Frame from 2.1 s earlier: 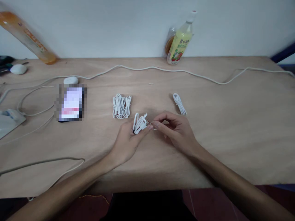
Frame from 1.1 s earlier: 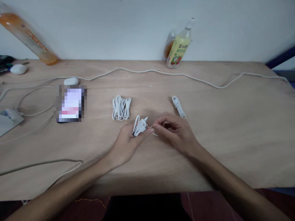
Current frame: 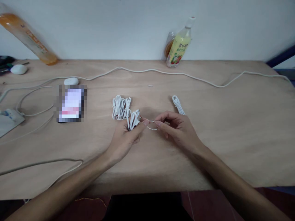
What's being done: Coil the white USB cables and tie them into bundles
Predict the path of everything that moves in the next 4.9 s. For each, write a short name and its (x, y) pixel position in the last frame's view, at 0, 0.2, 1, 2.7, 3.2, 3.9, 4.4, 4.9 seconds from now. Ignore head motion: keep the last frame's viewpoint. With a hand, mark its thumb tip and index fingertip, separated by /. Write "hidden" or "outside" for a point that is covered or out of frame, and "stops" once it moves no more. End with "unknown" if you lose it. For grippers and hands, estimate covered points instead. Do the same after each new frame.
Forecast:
white USB cable: (133, 120) (132, 119) (132, 120) hidden hidden (138, 121) (134, 123) (141, 122)
white twist tie: (149, 126) (148, 127) (148, 128) (155, 122) (153, 122) (156, 117) (158, 120) (156, 117)
right hand: (153, 122)/(155, 125) (152, 123)/(154, 127) (151, 124)/(154, 128) (159, 119)/(161, 120) (156, 116)/(159, 119) (158, 114)/(162, 117) (160, 112)/(163, 115) (158, 115)/(160, 119)

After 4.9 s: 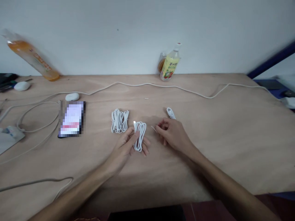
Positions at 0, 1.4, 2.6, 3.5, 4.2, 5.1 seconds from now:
left hand: (144, 131)/(142, 135) (139, 128)/(131, 128) (143, 130)/(142, 127) (147, 136)/(136, 130) (147, 136)/(137, 127) (148, 139)/(146, 128)
right hand: (156, 126)/(158, 131) (145, 124)/(146, 126) (145, 127)/(144, 123) (140, 132)/(144, 134) (143, 130)/(147, 128) (143, 130)/(148, 131)

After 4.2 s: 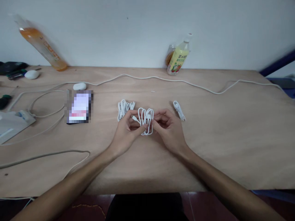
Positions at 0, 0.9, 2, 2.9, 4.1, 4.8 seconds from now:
left hand: (153, 125)/(143, 117) (154, 128)/(152, 119) (155, 132)/(153, 110) (138, 112)/(144, 103) (143, 115)/(149, 114) (146, 114)/(158, 111)
right hand: (149, 120)/(152, 118) (149, 120)/(153, 121) (146, 124)/(148, 127) (143, 126)/(141, 130) (149, 119)/(149, 118) (145, 126)/(146, 124)

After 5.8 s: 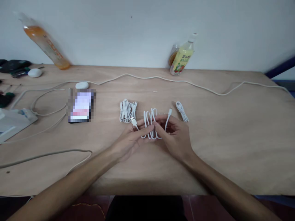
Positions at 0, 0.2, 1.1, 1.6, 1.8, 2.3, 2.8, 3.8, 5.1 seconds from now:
white USB cable: (151, 124) (151, 123) (150, 120) (149, 122) (149, 123) (148, 123) (148, 124) (148, 123) (148, 118)
left hand: (156, 125)/(160, 119) (154, 123)/(159, 119) (153, 122)/(157, 119) (156, 125)/(157, 123) (156, 125)/(157, 123) (156, 125)/(156, 124) (155, 125)/(155, 129) (147, 114)/(151, 114) (148, 115)/(144, 119)
right hand: (153, 123)/(150, 122) (154, 120)/(154, 121) (156, 114)/(156, 117) (154, 119)/(154, 121) (153, 120)/(153, 122) (146, 126)/(151, 127) (145, 127)/(150, 133) (154, 120)/(149, 122) (163, 109)/(162, 117)

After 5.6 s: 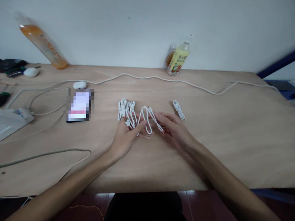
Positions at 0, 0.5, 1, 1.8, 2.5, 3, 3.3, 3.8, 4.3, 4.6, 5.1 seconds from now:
white USB cable: (145, 119) (144, 120) (146, 121) (145, 121) (146, 119) (149, 121) (149, 120) (148, 121) (149, 123) (149, 123) (151, 120)
left hand: (152, 121)/(144, 120) (150, 120)/(142, 119) (149, 120)/(142, 120) (151, 122)/(143, 121) (150, 119)/(149, 110) (148, 118)/(154, 109) (146, 117)/(153, 108) (145, 116)/(153, 110) (145, 117)/(155, 113) (147, 116)/(157, 116) (146, 119)/(155, 112)
right hand: (151, 115)/(149, 122) (148, 122)/(147, 127) (156, 127)/(155, 129) (147, 129)/(149, 110) (155, 111)/(157, 113) (153, 114)/(152, 120) (154, 112)/(153, 122) (153, 111)/(150, 119) (150, 116)/(145, 125) (150, 117)/(144, 126) (157, 109)/(145, 118)

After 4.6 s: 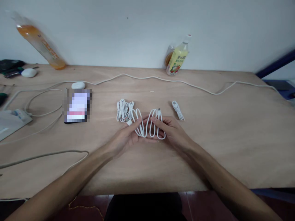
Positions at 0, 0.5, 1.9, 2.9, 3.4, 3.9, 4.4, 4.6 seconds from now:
left hand: (145, 117)/(156, 117) (144, 120)/(154, 112) (141, 119)/(147, 103) (137, 111)/(150, 109) (145, 116)/(154, 114) (148, 121)/(154, 115) (148, 124)/(151, 115) (147, 121)/(149, 114)
right hand: (148, 118)/(143, 127) (155, 110)/(144, 119) (158, 108)/(147, 117) (156, 110)/(147, 121) (147, 125)/(145, 119) (143, 127)/(147, 122) (146, 123)/(151, 123) (150, 115)/(146, 123)

